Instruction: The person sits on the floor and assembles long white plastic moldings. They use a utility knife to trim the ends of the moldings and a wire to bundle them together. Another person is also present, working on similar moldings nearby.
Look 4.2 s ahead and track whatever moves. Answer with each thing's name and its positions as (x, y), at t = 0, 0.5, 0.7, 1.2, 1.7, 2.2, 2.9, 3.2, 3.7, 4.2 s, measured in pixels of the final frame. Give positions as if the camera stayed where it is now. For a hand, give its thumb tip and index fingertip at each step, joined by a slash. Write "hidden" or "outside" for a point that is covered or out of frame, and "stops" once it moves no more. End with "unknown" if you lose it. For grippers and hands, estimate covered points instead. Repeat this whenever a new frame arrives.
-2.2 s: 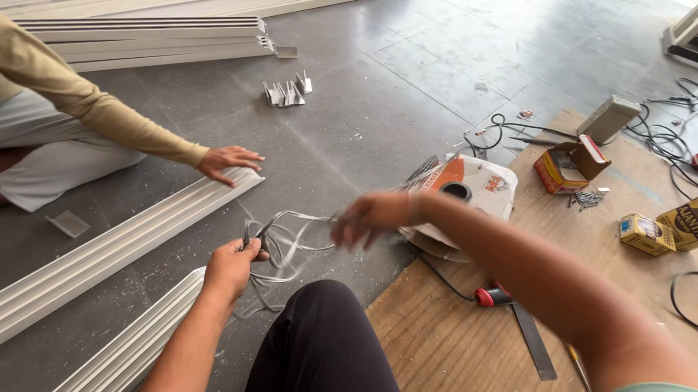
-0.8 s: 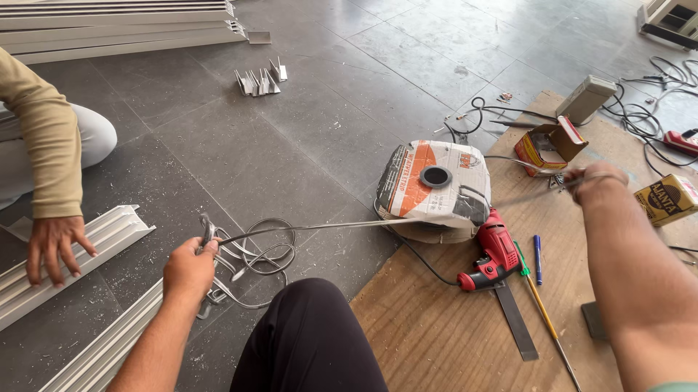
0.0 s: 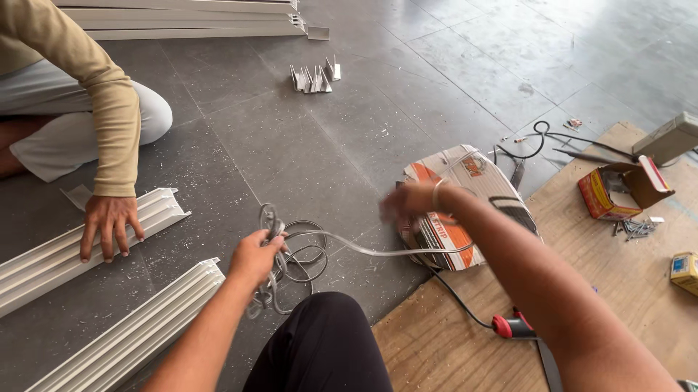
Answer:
gray weather strip cord: (292, 253) (324, 221) (356, 232) (344, 234) (298, 239) (329, 234) (339, 243) (343, 249) (287, 254) (296, 260)
left hand: (280, 240)/(284, 239) (357, 229)/(349, 218) (367, 215)/(364, 217) (332, 207)/(325, 218) (263, 213)/(255, 229) (310, 212)/(304, 226) (343, 218)/(336, 224) (329, 228)/(304, 196) (73, 266)/(106, 267) (137, 343)/(151, 341)
right hand: (405, 213)/(389, 211) (356, 191)/(354, 158) (364, 184)/(356, 171) (436, 117)/(428, 116) (608, 265)/(601, 252) (448, 53)/(452, 33) outside/(690, 245) (567, 194)/(547, 178) (151, 307)/(154, 301) (313, 222)/(309, 206)

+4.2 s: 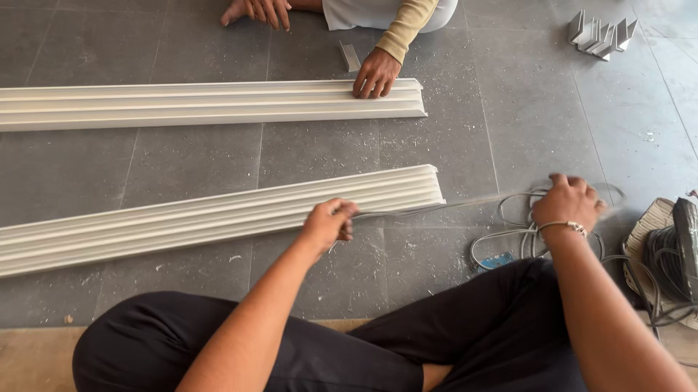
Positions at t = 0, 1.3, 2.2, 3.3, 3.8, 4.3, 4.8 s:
gray weather strip cord: (518, 223) (547, 211) stops
white grooved molding: (191, 223) (191, 223) (220, 223) (213, 223) (172, 225) (196, 223) (209, 224)
left hand: (354, 207)/(358, 211) (338, 227)/(332, 188) (392, 208)/(395, 212) (381, 206)/(381, 198) (297, 224)/(297, 216) (373, 216)/(367, 217) (379, 210)/(366, 218)
right hand: (543, 198)/(544, 180) (407, 212)/(406, 205) (413, 217)/(409, 213) (403, 219)/(406, 212) (401, 213)/(408, 209) (400, 216)/(405, 212) (400, 216)/(402, 211)

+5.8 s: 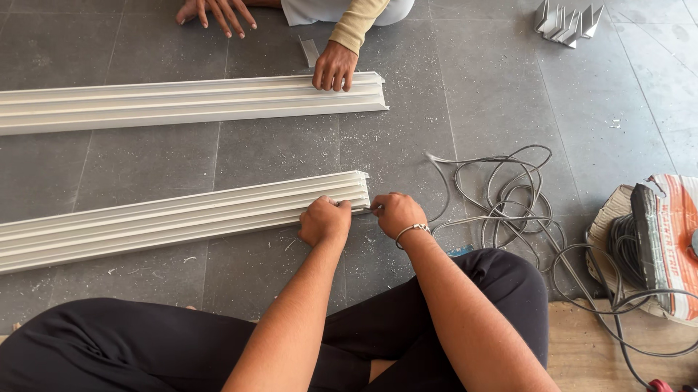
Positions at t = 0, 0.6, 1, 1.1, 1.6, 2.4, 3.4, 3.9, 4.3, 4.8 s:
gray weather strip cord: (510, 201) (512, 203) (510, 202) (512, 203) (510, 203) (507, 203) (493, 198) (495, 202) (495, 213) (468, 210)
white grooved molding: (164, 223) (164, 223) (164, 223) (164, 223) (179, 223) (186, 223) (107, 195) (139, 193) (170, 187) (196, 182)
left hand: (346, 205)/(335, 207) (345, 204)/(335, 208) (366, 195)/(356, 193) (371, 193)/(360, 186) (356, 202)/(363, 204) (353, 207)/(355, 203) (261, 208)/(256, 207) (173, 208)/(149, 194) (155, 206)/(141, 197) (145, 201)/(128, 189)
right hand: (378, 210)/(374, 210) (366, 215)/(368, 204) (390, 198)/(391, 198) (390, 206)/(387, 199) (373, 208)/(372, 201) (362, 218)/(367, 211) (372, 216)/(375, 205) (393, 191)/(403, 184) (330, 194)/(333, 186) (230, 201)/(237, 192)

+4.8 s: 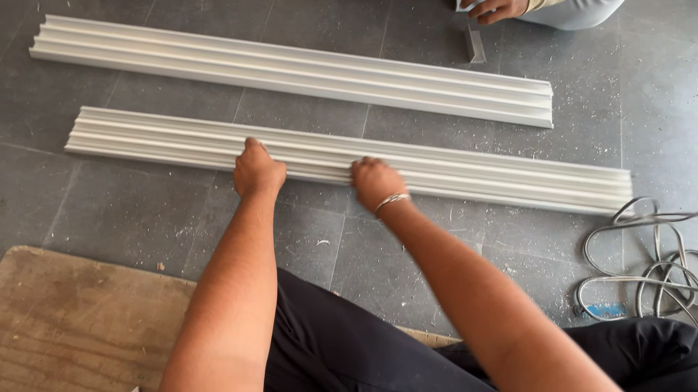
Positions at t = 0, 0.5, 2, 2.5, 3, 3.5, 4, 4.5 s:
gray weather strip cord: (649, 267) (665, 273) (616, 262) (655, 276) (630, 273) (685, 248) (685, 261) (694, 270)
white grooved molding: (327, 159) (406, 156) (282, 148) (281, 149) (284, 150) (284, 147) (260, 145) (437, 172)
left hand: (273, 167)/(260, 152) (278, 158)/(258, 138) (363, 180)/(354, 175) (361, 183)/(352, 179) (361, 185)/(352, 181) (364, 182)/(356, 179) (348, 176)/(341, 170) (257, 169)/(250, 177)
right hand: (354, 185)/(360, 177) (449, 179)/(456, 176) (692, 219)/(671, 217) (531, 216)/(531, 212) (591, 229)/(595, 222) outside (381, 188)/(378, 179) (509, 195)/(513, 180)

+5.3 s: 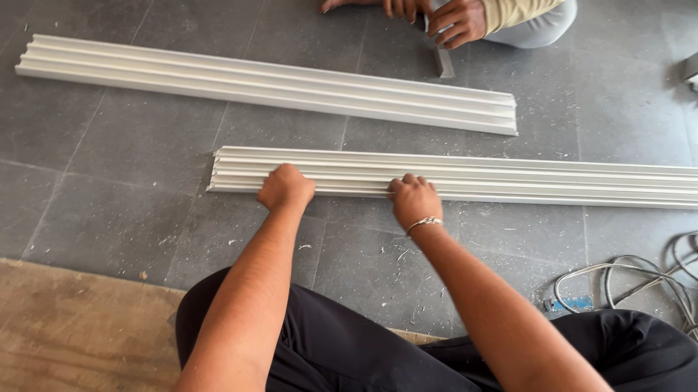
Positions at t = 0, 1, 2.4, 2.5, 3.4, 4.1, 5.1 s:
gray weather strip cord: (633, 283) (617, 277) (598, 249) (588, 251) (590, 251) (606, 257) (690, 253)
white grooved molding: (458, 180) (456, 179) (179, 172) (190, 173) (186, 168) stops
left hand: (304, 188)/(296, 185) (250, 159)/(233, 146) (346, 215)/(337, 175) (347, 214)/(338, 173) unknown
right hand: (389, 196)/(393, 193) (502, 199)/(499, 196) (450, 228)/(454, 224) (452, 226)/(455, 223) (478, 220)/(484, 217) (488, 218)/(492, 216) (510, 240)/(533, 203)

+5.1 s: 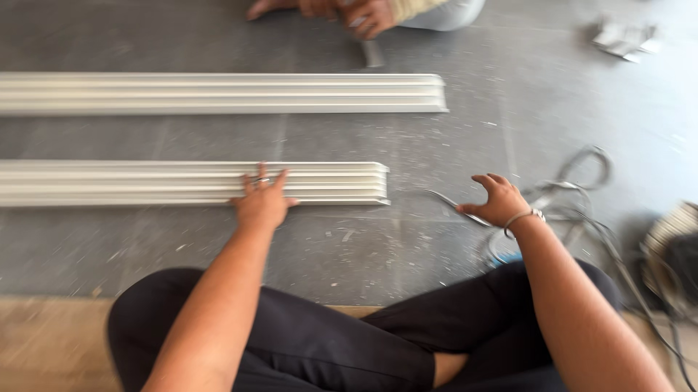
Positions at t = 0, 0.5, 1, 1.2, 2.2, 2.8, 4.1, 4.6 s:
gray weather strip cord: (562, 207) (562, 207) (562, 207) (562, 207) (562, 207) (562, 207) (557, 160) (563, 161)
white grooved molding: (142, 183) (142, 183) (142, 183) (142, 183) (164, 196) (136, 199) (222, 193) (222, 193)
small blue utility blade: (505, 259) (505, 259) (479, 207) (479, 206) (442, 198) (422, 202) (393, 188) (424, 199)
left hand: (297, 199)/(286, 167) (296, 197)/(281, 164) (287, 202)/(273, 172) (288, 202)/(273, 171) (302, 195)/(296, 165) (313, 200)/(301, 166) (402, 199)/(398, 193) (404, 183)/(398, 177)
right hand: (452, 211)/(471, 174) (569, 310)/(567, 303) (497, 235)/(496, 222) (481, 214)/(501, 220) (442, 204)/(441, 194) (428, 210)/(422, 208) (396, 201)/(393, 192) (423, 206)/(428, 200)

